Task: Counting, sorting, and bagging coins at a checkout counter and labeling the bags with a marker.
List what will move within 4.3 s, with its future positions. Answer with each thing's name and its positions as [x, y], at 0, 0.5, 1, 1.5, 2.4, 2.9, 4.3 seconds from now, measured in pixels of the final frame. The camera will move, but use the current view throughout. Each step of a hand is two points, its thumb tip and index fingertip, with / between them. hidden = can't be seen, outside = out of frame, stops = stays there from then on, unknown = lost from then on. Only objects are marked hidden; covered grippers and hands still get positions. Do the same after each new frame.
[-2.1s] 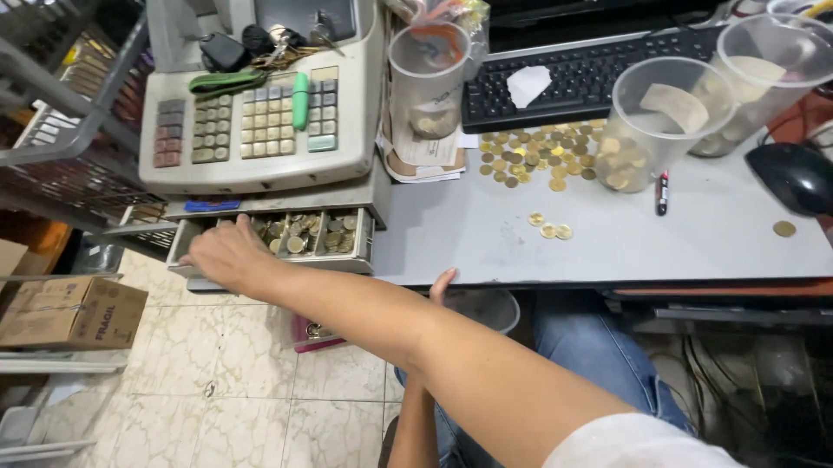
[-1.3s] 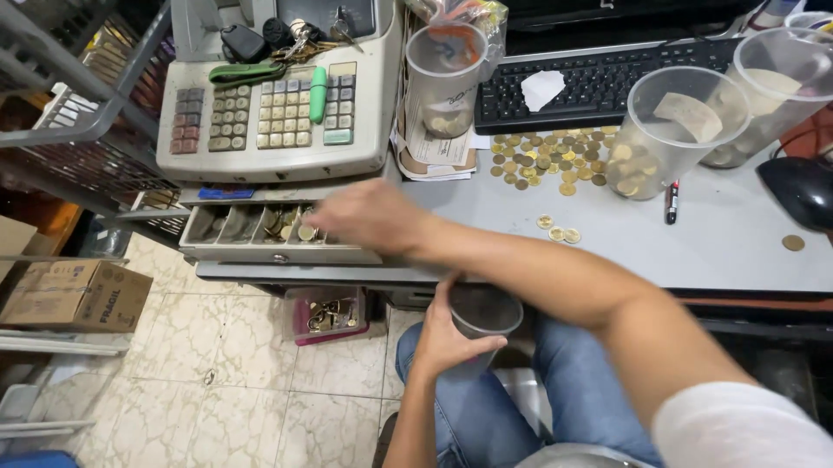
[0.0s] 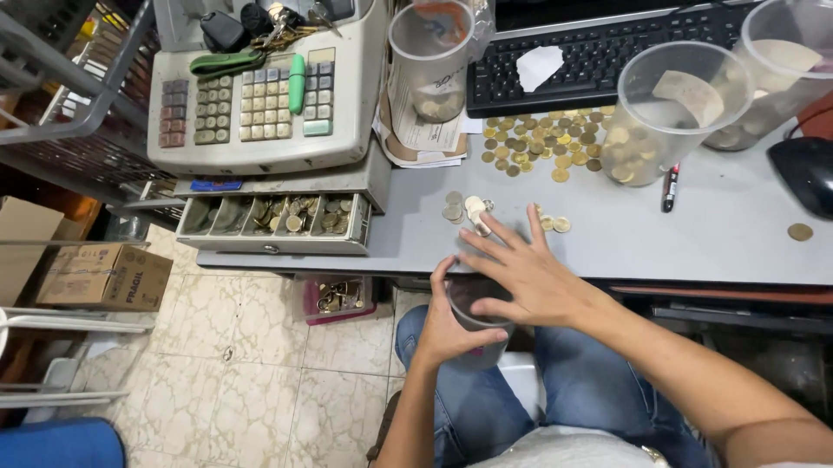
clear plastic cup with purple label: [476, 321] [479, 324] [479, 325] [480, 321] [481, 326] [480, 320] [409, 172]
left hand: [503, 340]/[449, 258] [506, 341]/[456, 262] [504, 342]/[457, 262] [501, 341]/[454, 263] [499, 335]/[454, 257] [498, 336]/[452, 255] [449, 187]/[359, 149]
right hand: [471, 312]/[463, 263] [482, 316]/[466, 272] [473, 302]/[470, 260] [463, 287]/[465, 242] [463, 268]/[465, 226] [489, 267]/[478, 250] [530, 249]/[520, 218]

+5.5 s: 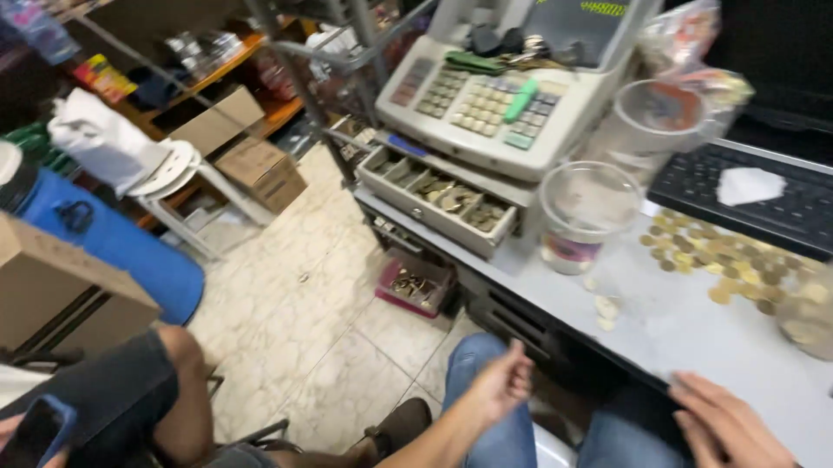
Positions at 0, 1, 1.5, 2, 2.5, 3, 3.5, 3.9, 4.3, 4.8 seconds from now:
cash register drawer: [433, 200] [424, 201] [411, 217] [407, 224] [415, 223] stops
left hand: [519, 342]/[525, 363] [498, 226]/[488, 243] [364, 239]/[382, 204] [365, 235]/[386, 216] [581, 334]/[590, 329] [572, 364]/[585, 389] [572, 367]/[570, 372] [469, 319]/[470, 338] [346, 162]/[353, 173] [492, 211]/[483, 164]

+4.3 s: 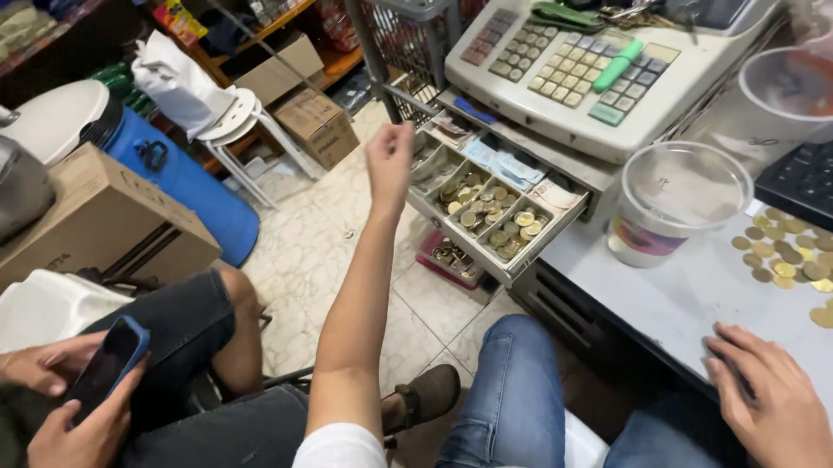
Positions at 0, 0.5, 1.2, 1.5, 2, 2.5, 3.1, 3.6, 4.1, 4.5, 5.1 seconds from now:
clear plastic cup with purple label: [670, 205] [670, 205] [750, 312] [751, 337] [740, 326] [755, 320] outside [581, 363] [632, 394] [642, 412] [635, 409]
bunch of silver coins: [649, 218] [649, 218] [763, 360] [772, 381] [748, 354] [734, 330] [716, 300] [716, 300] [716, 300] [716, 300] [706, 301]
left hand: [413, 124]/[417, 137] [564, 193]/[563, 140] [696, 283]/[656, 290] [680, 348]/[695, 264] [683, 344]/[701, 278] [709, 340]/[706, 278] [693, 342]/[708, 263] [550, 360]/[537, 281] [636, 437]/[620, 319] [650, 446]/[649, 334] [646, 440]/[639, 331]
right hand: [712, 363]/[710, 341] [699, 358]/[697, 341] [696, 374]/outside [732, 398]/outside [754, 387]/outside [781, 365]/outside outside [650, 392]/[677, 365] [682, 400]/[702, 363] [683, 399]/[736, 359] [666, 395]/[719, 345]

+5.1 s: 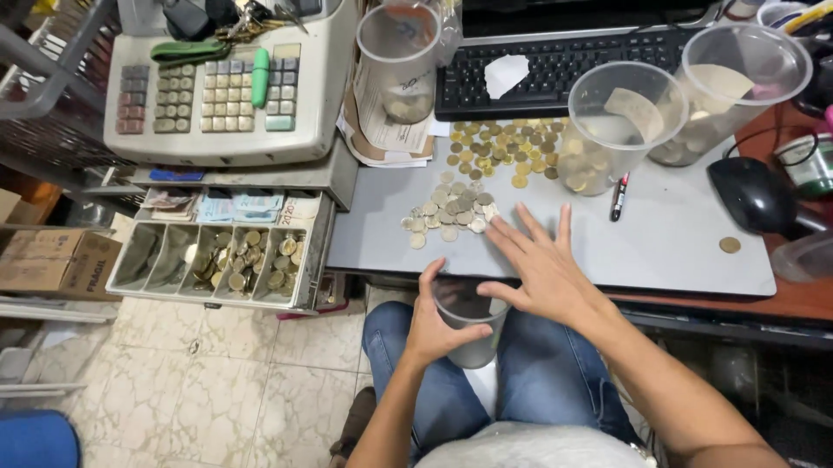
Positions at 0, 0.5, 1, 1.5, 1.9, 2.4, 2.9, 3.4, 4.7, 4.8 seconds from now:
right hand: [478, 295]/[484, 234] [466, 302]/[463, 241] [467, 312]/[463, 265] [470, 262]/[483, 202] [460, 325]/[455, 267] [458, 271]/[468, 203] [479, 257]/[490, 204] [474, 302]/[476, 245] [469, 279]/[477, 226] [470, 299]/[469, 247]

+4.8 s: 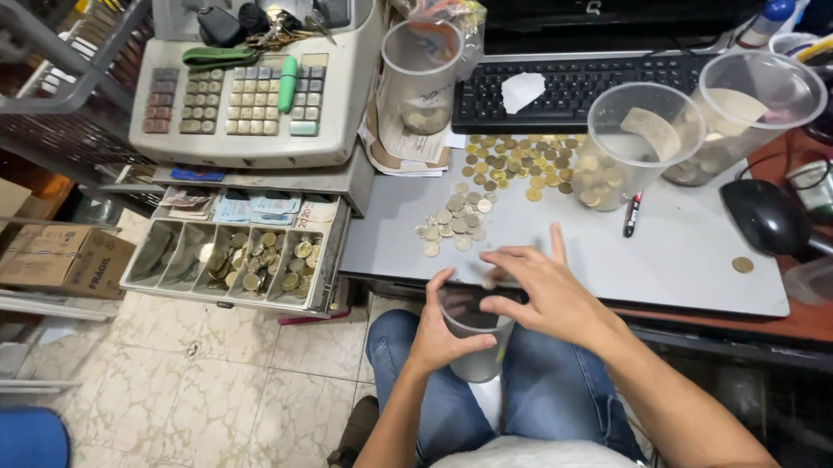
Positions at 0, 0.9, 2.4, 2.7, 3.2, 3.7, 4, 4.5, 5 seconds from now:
clear plastic cup with purple label: [476, 333] [477, 329] [464, 332] [464, 333] [462, 331] [449, 329] stops
left hand: [496, 345]/[452, 269] [495, 345]/[456, 270] [483, 343]/[440, 270] [485, 340]/[442, 267] [482, 340]/[440, 267] [470, 335]/[418, 262] [475, 337]/[422, 265] [479, 338]/[430, 266] [476, 340]/[430, 268]
right hand: [481, 309]/[482, 256] [476, 298]/[478, 233] [451, 303]/[459, 233] [459, 308]/[461, 243] [466, 315]/[466, 260] [431, 333]/[429, 269] [463, 308]/[468, 243] [450, 317]/[445, 265] [446, 317]/[444, 277]

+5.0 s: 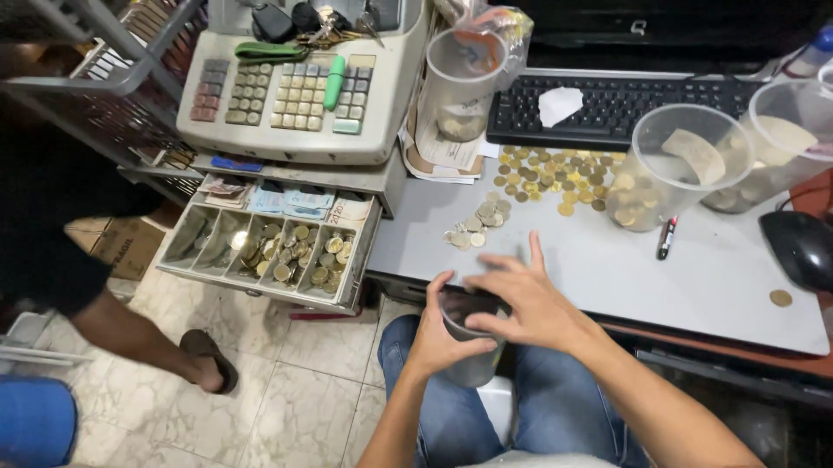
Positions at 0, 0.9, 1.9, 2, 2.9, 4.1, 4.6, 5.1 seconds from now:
right hand: [467, 324]/[466, 284] [475, 309]/[464, 288] [506, 315]/[471, 311] [512, 317]/[474, 317] [496, 293]/[500, 245] [490, 332]/[488, 297] [465, 330]/[459, 283] [477, 304]/[483, 254]

